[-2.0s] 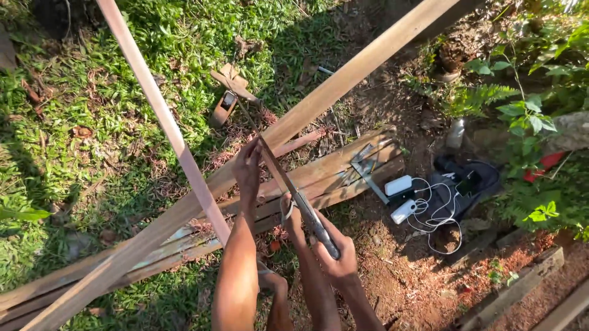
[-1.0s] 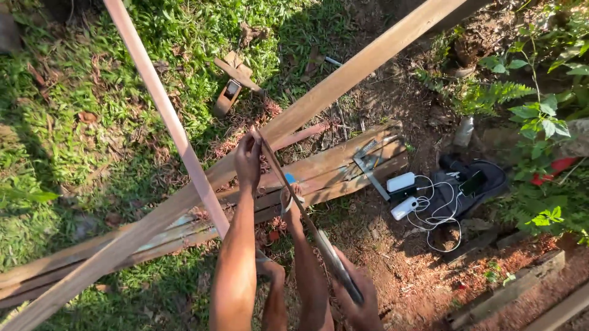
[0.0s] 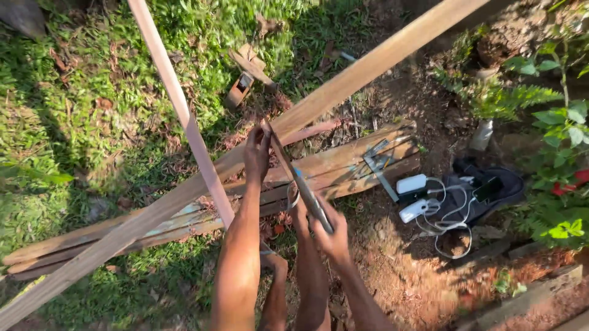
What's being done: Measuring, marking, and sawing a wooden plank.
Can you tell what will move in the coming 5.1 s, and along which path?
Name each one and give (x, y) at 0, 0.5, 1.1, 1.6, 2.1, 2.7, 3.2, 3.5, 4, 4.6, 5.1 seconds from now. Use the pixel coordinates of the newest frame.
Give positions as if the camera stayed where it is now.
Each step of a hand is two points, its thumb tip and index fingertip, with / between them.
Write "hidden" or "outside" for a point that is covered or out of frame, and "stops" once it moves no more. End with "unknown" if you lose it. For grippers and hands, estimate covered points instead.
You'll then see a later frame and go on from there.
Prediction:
hand saw with dark handle: (289, 164) (297, 182) (286, 156) (283, 158) (322, 234) (314, 210) (289, 169) (311, 210) (321, 227) (319, 220) (302, 181)
left hand: (272, 131)/(264, 124) (267, 132)/(264, 123) (268, 128)/(262, 122) (270, 129)/(266, 122) (266, 132)/(266, 125) (262, 128)/(267, 137) (266, 131)/(268, 128) (266, 128)/(271, 129) (257, 125)/(264, 130) (265, 123)/(271, 120) (275, 120)/(274, 115)
right hand: (310, 221)/(312, 194) (326, 246)/(323, 219) (308, 208)/(309, 184) (302, 210)/(303, 186) (343, 276)/(345, 254) (342, 274)/(344, 247) (307, 220)/(309, 193) (336, 268)/(339, 243) (346, 288)/(351, 262) (342, 286)/(347, 259) (318, 240)/(324, 215)

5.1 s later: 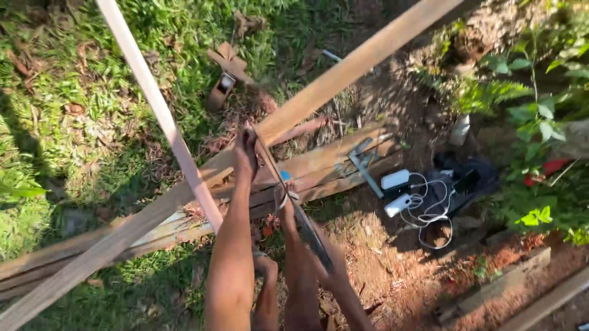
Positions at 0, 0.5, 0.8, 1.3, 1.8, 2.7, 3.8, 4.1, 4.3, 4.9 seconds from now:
hand saw with dark handle: (286, 191) (261, 146) (306, 229) (308, 225) (282, 181) (276, 179) (308, 232) (257, 131) (302, 218) (307, 219)
left hand: (257, 128)/(256, 122) (250, 133)/(254, 130) (246, 135)/(252, 130) (252, 131)/(254, 131) (251, 131)/(249, 125) (245, 131)/(251, 125) (257, 133)/(254, 129) (245, 132)/(243, 125) (252, 131)/(249, 124) (254, 136)/(254, 128)
right hand: (305, 250)/(310, 225) (289, 204)/(285, 191) (330, 283)/(333, 258) (331, 283)/(333, 263) (305, 244)/(308, 214) (305, 232)/(303, 211) (334, 276)/(331, 259) (279, 193)/(282, 184) (320, 277)/(324, 267) (332, 279)/(333, 253)

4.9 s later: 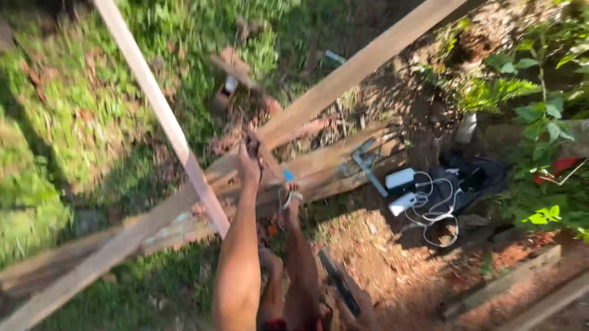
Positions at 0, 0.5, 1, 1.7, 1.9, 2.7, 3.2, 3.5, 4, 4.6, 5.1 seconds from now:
hand saw with dark handle: (308, 232) (253, 141) (262, 156) (249, 130) (302, 217) (313, 238) (317, 234) (264, 146) (283, 178) (289, 189) (321, 246)
right hand: (334, 293)/(335, 266) (276, 200)/(277, 169) (283, 217)/(287, 193) (276, 186)/(275, 160) (327, 274)/(328, 249) (335, 289)/(337, 261) (337, 292)/(338, 264) (287, 203)/(290, 174) (308, 238)/(308, 210) (314, 240)/(314, 215) (341, 289)/(343, 263)

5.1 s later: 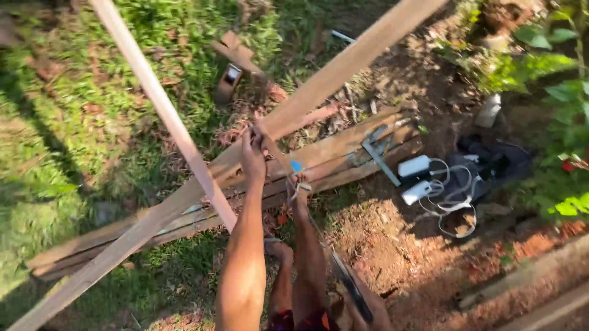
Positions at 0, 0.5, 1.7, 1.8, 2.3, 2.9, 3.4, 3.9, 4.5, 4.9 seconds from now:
hand saw with dark handle: (321, 237) (306, 218) (298, 195) (318, 241) (294, 186) (290, 178) (255, 124) (263, 131) (314, 215) (298, 188)
left hand: (255, 132)/(257, 123) (256, 140)/(255, 127) (254, 133)/(256, 123) (256, 136)/(257, 125) (253, 127)/(256, 122) (259, 135)/(254, 122) (249, 129)/(247, 121) (253, 124)/(258, 118) (257, 121)/(251, 111) (256, 126)/(256, 119)
right hand: (340, 282)/(343, 255) (332, 277)/(333, 245) (321, 256)/(324, 230) (340, 291)/(347, 264) (318, 245)/(321, 218) (315, 238)/(316, 208) (281, 187)/(281, 181) (293, 196)/(292, 167) (333, 272)/(339, 245) (317, 237)/(314, 207)

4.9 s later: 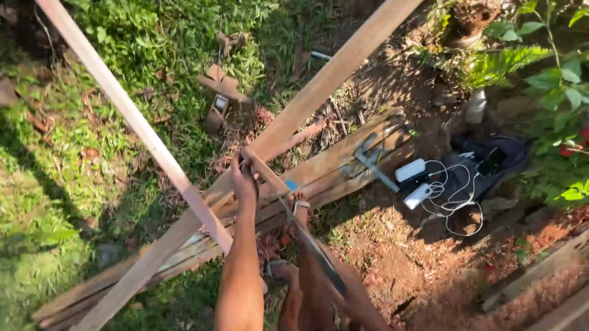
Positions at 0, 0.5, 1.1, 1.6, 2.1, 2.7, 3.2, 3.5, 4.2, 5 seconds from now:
hand saw with dark handle: (290, 216) (241, 147) (241, 145) (244, 156) (294, 218) (287, 201) (329, 258) (241, 144) (241, 143) (304, 228)
right hand: (314, 265)/(309, 233) (276, 207)/(273, 177) (277, 210)/(274, 193) (280, 222)/(277, 193) (327, 278)/(327, 247) (317, 259)/(313, 231) (321, 280)/(325, 257) (269, 202)/(268, 176) (279, 213)/(275, 200) (338, 287)/(333, 255)

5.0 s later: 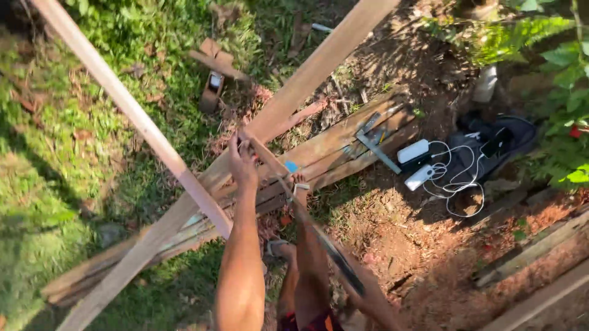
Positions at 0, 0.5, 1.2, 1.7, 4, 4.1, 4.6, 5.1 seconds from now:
hand saw with dark handle: (304, 213) (258, 167) (289, 194) (252, 159) hidden hidden (297, 203) (247, 133)
left hand: (243, 141)/(239, 132) (233, 142)/(238, 137) (240, 139)/(238, 134) (240, 147)/(239, 135) (217, 74)/(217, 64) (227, 98)/(229, 91) (244, 138)/(240, 131) (242, 143)/(245, 134)
right hand: (339, 271)/(333, 240) (289, 215)/(285, 205) (322, 252)/(321, 224) (287, 213)/(284, 192) (295, 178)/(291, 150) (293, 193)/(288, 166) (328, 255)/(325, 224) (272, 190)/(273, 161)

